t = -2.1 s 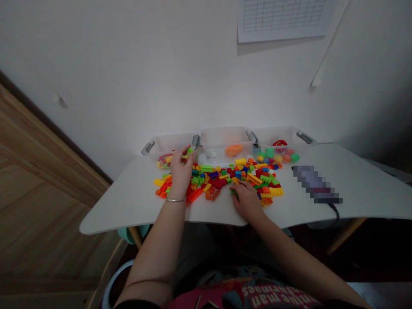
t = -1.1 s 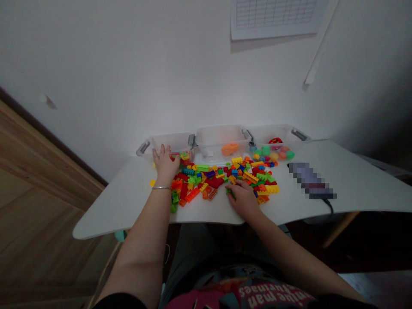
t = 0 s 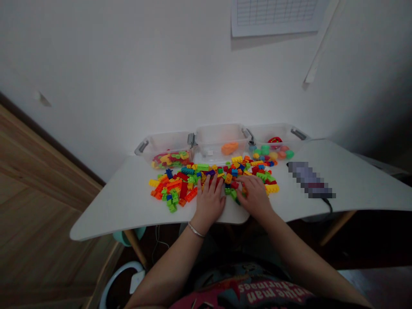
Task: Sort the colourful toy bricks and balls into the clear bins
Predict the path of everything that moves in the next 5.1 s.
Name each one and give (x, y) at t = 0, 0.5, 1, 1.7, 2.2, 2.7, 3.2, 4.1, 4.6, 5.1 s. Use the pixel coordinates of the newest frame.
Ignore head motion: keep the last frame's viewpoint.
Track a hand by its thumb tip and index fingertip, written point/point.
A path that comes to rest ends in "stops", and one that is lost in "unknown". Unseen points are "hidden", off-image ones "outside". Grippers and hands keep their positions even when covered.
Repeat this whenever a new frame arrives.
small lime green brick: hidden hidden hidden hidden hidden (212, 183) (166, 144) hidden hidden hidden
small green brick: hidden (235, 194) (235, 194) (235, 194) (235, 194) (235, 194) (235, 194) (235, 194) (229, 193) (223, 191)
left hand: (225, 197)/(224, 180) (223, 197)/(223, 182) (222, 197)/(223, 182) (225, 196)/(230, 190) (217, 190)/(219, 187) (212, 185)/(211, 176) (168, 146)/(166, 140) (182, 156)/(179, 147) (234, 201)/(235, 195) (225, 192)/(228, 187)
right hand: (238, 189)/(235, 181) (255, 201)/(252, 197) (252, 198)/(251, 194) (228, 196)/(229, 193) (246, 197)/(240, 191) (244, 195)/(240, 190) (243, 196)/(239, 191) (243, 194)/(242, 189) (245, 193)/(244, 189) (241, 197)/(240, 192)

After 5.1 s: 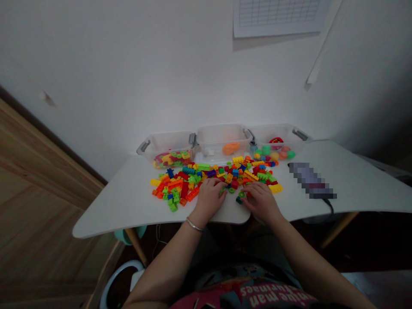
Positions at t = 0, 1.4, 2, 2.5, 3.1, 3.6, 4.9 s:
left hand: (226, 191)/(228, 187) (166, 149)/(170, 148) (209, 170)/(210, 164) (232, 193)/(234, 191) (230, 197)/(231, 198) (229, 194)/(232, 190) (175, 152)/(171, 144)

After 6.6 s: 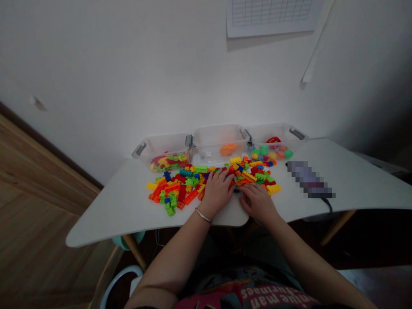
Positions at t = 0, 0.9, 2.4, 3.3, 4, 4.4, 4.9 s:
left hand: (234, 186)/(235, 177) (230, 187)/(233, 176) (229, 188)/(227, 172) (223, 174)/(224, 175) unknown
right hand: (241, 197)/(237, 189) (238, 178)/(232, 170) (232, 165)/(231, 160) (230, 185)/(229, 181) (228, 187)/(228, 186) (229, 188)/(226, 184) (230, 189)/(225, 188)

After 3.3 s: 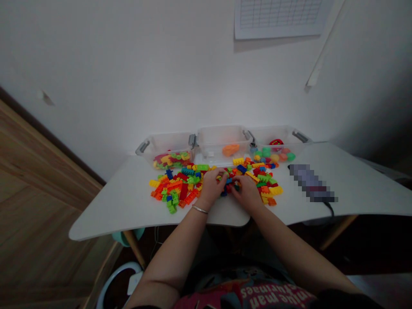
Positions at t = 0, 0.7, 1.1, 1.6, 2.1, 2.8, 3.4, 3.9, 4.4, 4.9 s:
right hand: (232, 185)/(231, 181) (230, 187)/(230, 186) (231, 187)/(228, 184) (232, 189)/(227, 188) (230, 190)/(227, 188) (231, 189)/(229, 182) (231, 187)/(228, 183) (262, 178)/(267, 171) (260, 178)/(262, 175) (262, 174)/(262, 172)

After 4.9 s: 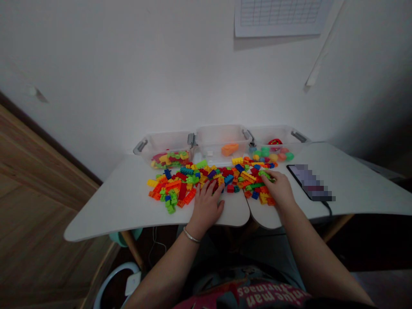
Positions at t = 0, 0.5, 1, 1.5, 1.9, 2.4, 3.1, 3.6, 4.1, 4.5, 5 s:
lime green brick: (265, 174) (260, 152) (243, 133) hidden hidden hidden hidden hidden hidden hidden hidden
yellow brick: hidden hidden hidden hidden hidden hidden hidden (233, 175) (236, 164) (236, 133) (225, 140)
right hand: (262, 174)/(262, 172) (259, 155)/(262, 151) (242, 135)/(244, 132) (239, 140)/(237, 138) (227, 169)/(223, 164) (223, 190)/(217, 184) (229, 182)/(231, 176) (235, 180)/(235, 173) (238, 167)/(238, 163) (237, 137)/(239, 134) (232, 141)/(233, 142)

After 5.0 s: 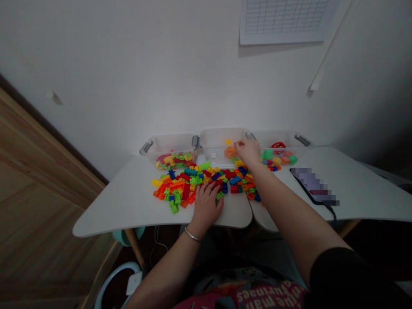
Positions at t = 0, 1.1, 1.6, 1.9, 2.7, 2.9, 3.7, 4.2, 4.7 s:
yellow brick: (229, 142) (215, 155) stops
purple brick: (216, 176) (218, 176) (224, 173) (238, 156) (239, 145) (233, 156) stops
right hand: (236, 143)/(237, 144) (222, 177)/(216, 173) (229, 175)/(226, 170) (239, 161)/(239, 156) (241, 142)/(241, 141) (235, 146)/(233, 144) (220, 171)/(219, 171) (210, 174)/(210, 174) (213, 173)/(213, 173)

